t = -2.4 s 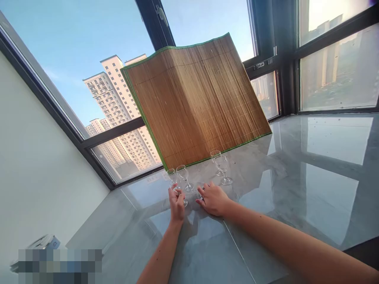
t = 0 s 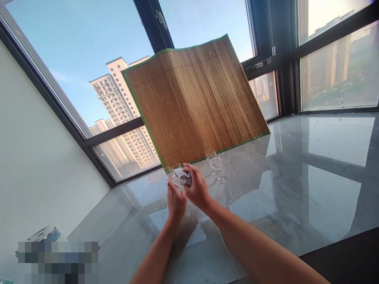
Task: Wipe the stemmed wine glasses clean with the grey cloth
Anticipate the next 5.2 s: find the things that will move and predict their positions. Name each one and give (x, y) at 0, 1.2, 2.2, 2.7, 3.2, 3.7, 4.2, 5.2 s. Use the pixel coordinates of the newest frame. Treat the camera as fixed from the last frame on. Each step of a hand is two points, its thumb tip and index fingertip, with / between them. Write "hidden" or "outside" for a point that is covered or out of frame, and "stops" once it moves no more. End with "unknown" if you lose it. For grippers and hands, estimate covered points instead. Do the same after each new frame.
grey cloth: (184, 177) (185, 184) (194, 175) (193, 174) (192, 179) (186, 190) (186, 190) (189, 173)
stemmed wine glass: (179, 182) (180, 187) (178, 184) (187, 175) (196, 164) stops
stemmed wine glass: (169, 174) (169, 174) (169, 174) (169, 174) (169, 174) (169, 174) (168, 178) (180, 180)
left hand: (182, 189)/(174, 178) (180, 195)/(179, 181) (184, 194)/(181, 182) unknown
right hand: (188, 182)/(184, 165) (185, 182)/(182, 171) (194, 164)/(197, 157) (192, 167)/(195, 153) (189, 170)/(192, 158) (183, 182)/(185, 167) (183, 184)/(184, 169) (190, 179)/(192, 161)

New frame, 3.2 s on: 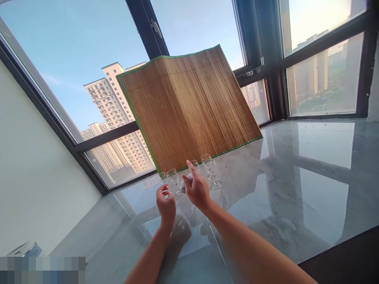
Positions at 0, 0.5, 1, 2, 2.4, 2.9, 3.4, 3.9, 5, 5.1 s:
grey cloth: (187, 185) (181, 197) (181, 197) (184, 179) (175, 183) (182, 179) (185, 181) (179, 187) (179, 186) (180, 183)
stemmed wine glass: (164, 179) (164, 179) (161, 185) (173, 186) (167, 186) (172, 186) (175, 187) (174, 190) (170, 189) (170, 187)
right hand: (184, 176)/(187, 163) (177, 189)/(180, 172) (178, 190)/(178, 175) (185, 185)/(187, 166) (177, 188)/(173, 175) (182, 178)/(180, 173) (190, 177)/(192, 162) (180, 185)/(178, 174) (178, 190)/(180, 169) (178, 187)/(181, 168)

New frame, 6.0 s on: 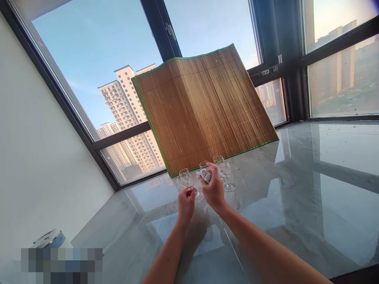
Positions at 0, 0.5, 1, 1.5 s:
grey cloth: (204, 175) (200, 186) (193, 191) (194, 190)
stemmed wine glass: (185, 183) (173, 186) (175, 177) (172, 181)
left hand: (198, 189)/(197, 192) (185, 184)/(186, 185) (187, 184)/(189, 186) (185, 183)/(189, 189)
right hand: (202, 176)/(206, 165) (196, 188)/(198, 179) (189, 199)/(189, 184) (192, 197)/(189, 186)

